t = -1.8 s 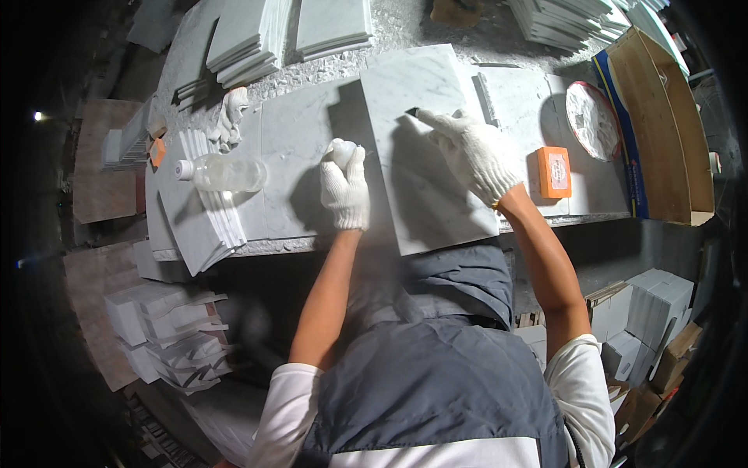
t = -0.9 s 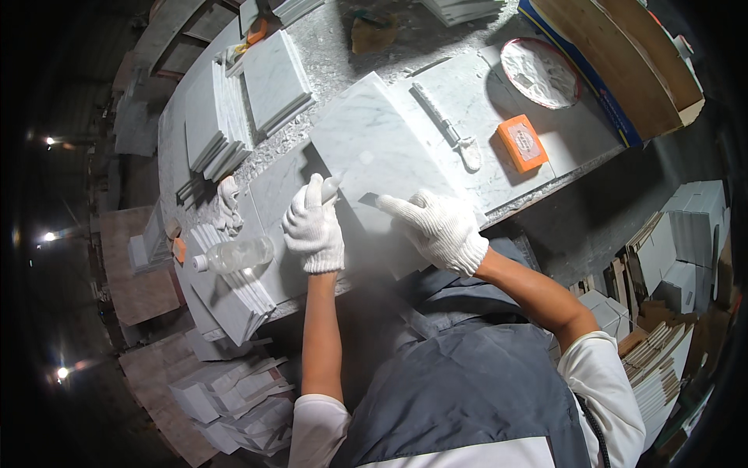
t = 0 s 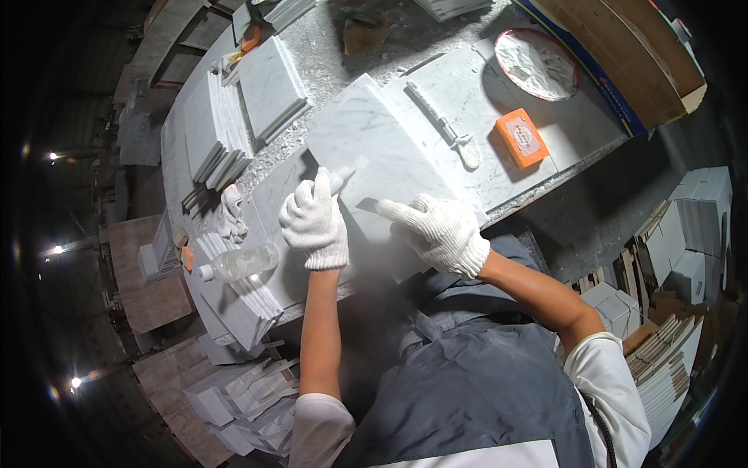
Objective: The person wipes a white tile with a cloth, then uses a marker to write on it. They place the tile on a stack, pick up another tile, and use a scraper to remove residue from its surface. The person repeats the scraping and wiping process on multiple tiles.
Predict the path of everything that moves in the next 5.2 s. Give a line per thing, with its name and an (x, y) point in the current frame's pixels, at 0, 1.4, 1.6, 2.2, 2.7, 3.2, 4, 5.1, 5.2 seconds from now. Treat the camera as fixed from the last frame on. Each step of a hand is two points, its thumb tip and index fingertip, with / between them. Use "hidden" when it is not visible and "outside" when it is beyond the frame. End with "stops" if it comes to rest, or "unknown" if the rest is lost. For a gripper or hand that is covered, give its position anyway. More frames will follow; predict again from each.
small white glue bottle: (337, 181) (340, 180) (338, 180) (286, 215) stops
flat metal scraper blade: (368, 205) (369, 203) (369, 203) (372, 224) (416, 211) (545, 89) (533, 88) (372, 154) (370, 153)
left hand: (324, 192)/(319, 170) (327, 192)/(323, 172) (330, 193)/(321, 174) (299, 205)/(286, 211) (313, 219)/(283, 223) (354, 235)/(328, 233) (342, 238)/(334, 230) (353, 240)/(343, 225) (359, 239)/(343, 226)
right hand: (401, 231)/(383, 208) (401, 227)/(381, 204) (402, 227)/(381, 203) (398, 245)/(382, 211) (443, 226)/(438, 192) (557, 104)/(557, 86) (550, 99)/(546, 88) (388, 161)/(378, 146) (389, 163)/(380, 144)

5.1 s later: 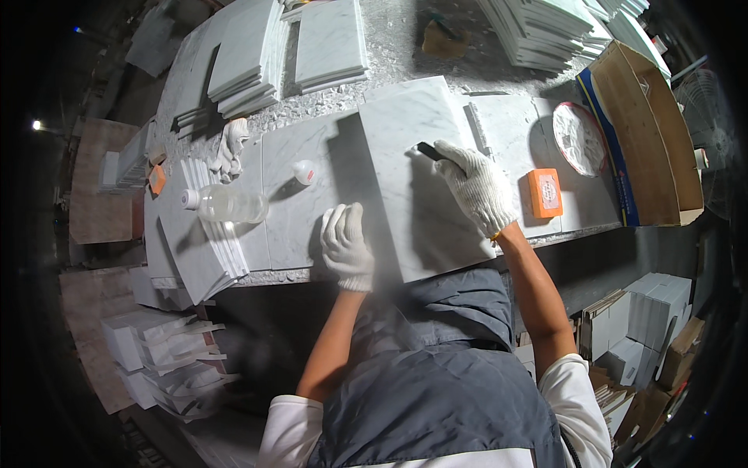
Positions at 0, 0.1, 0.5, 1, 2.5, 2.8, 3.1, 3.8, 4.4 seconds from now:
flat metal scraper blade: (428, 150) (426, 148) (445, 181) (538, 181) (430, 159) (424, 153) (426, 155) (426, 160) (449, 177)
left hand: (357, 225)/(355, 205) (363, 226)/(355, 207) (425, 182)/(398, 147) (414, 195)/(439, 170) (394, 196)/(368, 171) (388, 199)/(371, 175) stops
right hand: (441, 163)/(435, 145) (442, 165)/(439, 145) (466, 202)/(464, 177) (535, 224)/(533, 196) (447, 182)/(439, 156) (434, 180)/(433, 153) (432, 180)/(434, 150) (432, 182)/(433, 153) (463, 209)/(452, 166)

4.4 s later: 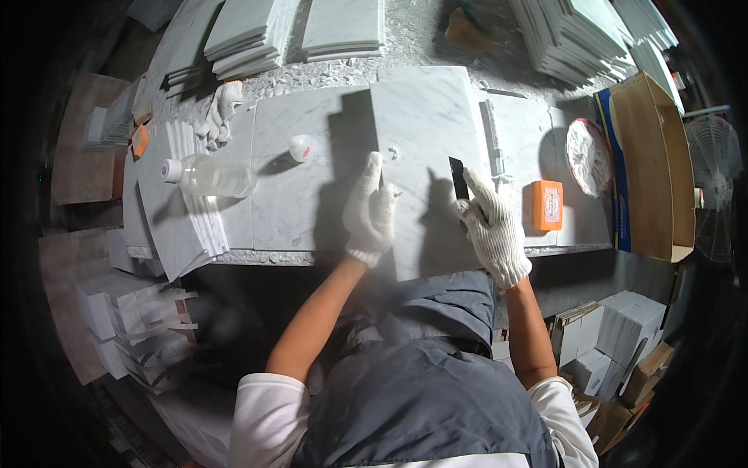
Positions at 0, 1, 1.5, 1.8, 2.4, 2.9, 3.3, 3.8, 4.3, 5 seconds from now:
flat metal scraper blade: (457, 174) (418, 143) (412, 123) (410, 130) (402, 140) (405, 120) (400, 133) (410, 119) (420, 124) (515, 206)
left hand: (386, 188)/(373, 160) (387, 187)/(372, 158) (385, 188)/(371, 159) (383, 187)/(371, 159) (384, 186)/(371, 158) (384, 186)/(370, 157) (387, 187)/(372, 159) (384, 187)/(371, 158) (381, 187)/(369, 159) (416, 192)/(424, 157)
right hand: (466, 210)/(462, 163) (447, 158)/(427, 137) (443, 142)/(425, 125) (436, 146)/(420, 120) (433, 150)/(414, 131) (439, 139)/(416, 120) (438, 149)/(412, 130) (436, 138)/(417, 111) (452, 146)/(432, 122) (513, 225)/(516, 200)

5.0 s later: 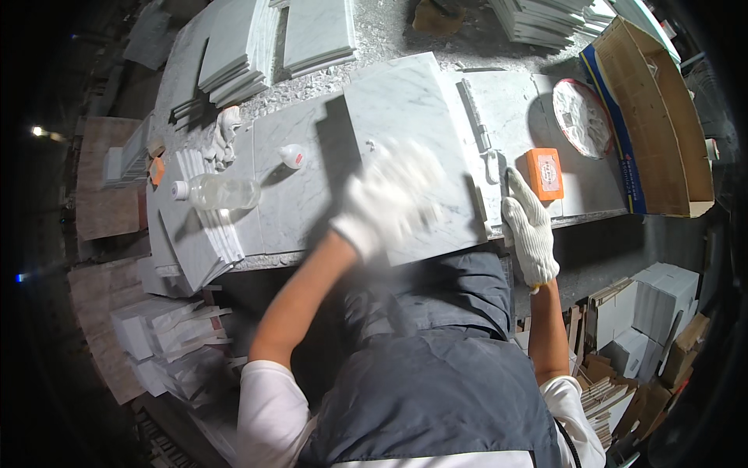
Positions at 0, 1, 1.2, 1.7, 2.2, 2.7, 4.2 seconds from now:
flat metal scraper blade: (506, 179) (468, 215) (572, 181) (591, 139) (580, 131) (586, 134) (496, 157)
left hand: (406, 181)/(409, 146) (423, 233)/(415, 226) (368, 205)/(359, 206) (420, 215)/(397, 182) (414, 215)/(396, 185) (416, 215)/(398, 185) (322, 178)/(286, 172)
right hand: (506, 199)/(509, 174) (490, 240)/(487, 224) (582, 206)/(580, 195) (596, 154)/(598, 148) (587, 142)/(588, 135) (594, 147)/(592, 141) (485, 183)/(472, 172)

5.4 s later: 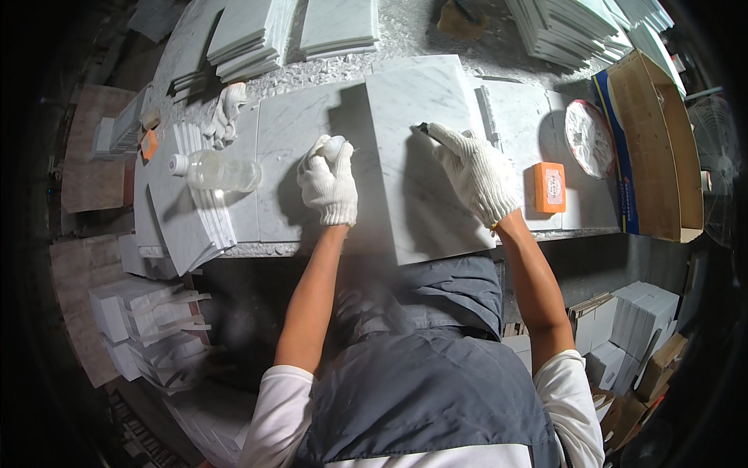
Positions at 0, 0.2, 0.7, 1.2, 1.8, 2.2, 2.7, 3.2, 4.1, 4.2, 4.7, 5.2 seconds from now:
small white glue bottle: (334, 149) (335, 148) (333, 149) (352, 137) (377, 133) (381, 134) (387, 132) (388, 132) (369, 131) (353, 127) (301, 135) (310, 136)
flat metal scraper blade: (423, 128) (419, 132) (417, 127) (423, 164) (424, 164) (424, 164) (426, 163) (427, 163) (427, 163) (426, 167) (485, 166) (453, 250)
left hand: (349, 146)/(324, 141) (349, 146)/(324, 141) (348, 147)/(324, 141) (356, 145)/(337, 123) (356, 141)/(365, 114) (356, 137)/(366, 115) (360, 133)/(369, 116) (361, 134)/(371, 115) (357, 137)/(355, 114) (350, 132)/(334, 111) (316, 139)/(293, 136) (322, 142)/(290, 130)
right hand: (435, 152)/(425, 129) (440, 163)/(425, 138) (433, 157)/(425, 126) (440, 200)/(434, 166) (439, 205)/(439, 171) (440, 206)/(439, 171) (438, 203)/(440, 172) (438, 204)/(440, 170) (440, 204)/(440, 170) (439, 205)/(441, 171) (486, 207)/(504, 165) (458, 276)/(456, 260)

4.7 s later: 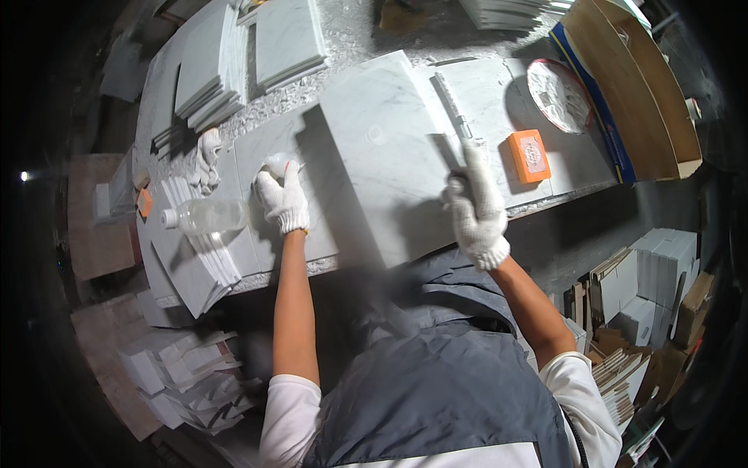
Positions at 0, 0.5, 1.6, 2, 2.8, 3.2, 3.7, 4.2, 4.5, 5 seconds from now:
flat metal scraper blade: (450, 152) (441, 242) (437, 255) (457, 234) (390, 206) (385, 203) (396, 202) (397, 203) (390, 203) (391, 210)
flat metal scraper blade: hidden hidden hidden hidden hidden hidden hidden (418, 181) (423, 175) (398, 182)
left hand: (293, 165)/(272, 167) (298, 167)/(266, 162) (385, 139)/(356, 98) (396, 152)/(374, 108) (415, 225)/(422, 227) (389, 229)/(392, 223) (396, 231)/(389, 218) (391, 226)/(386, 219) (389, 230)/(383, 221) (391, 231)/(389, 223)
right hand: (461, 193)/(468, 146) (451, 268)/(447, 251) (461, 268)/(452, 260) (476, 252)/(467, 246) (444, 249)/(432, 214) (544, 133)/(557, 122) (561, 98)/(561, 92) (440, 188)/(445, 171) (445, 197)/(439, 174) (423, 201)/(414, 183)

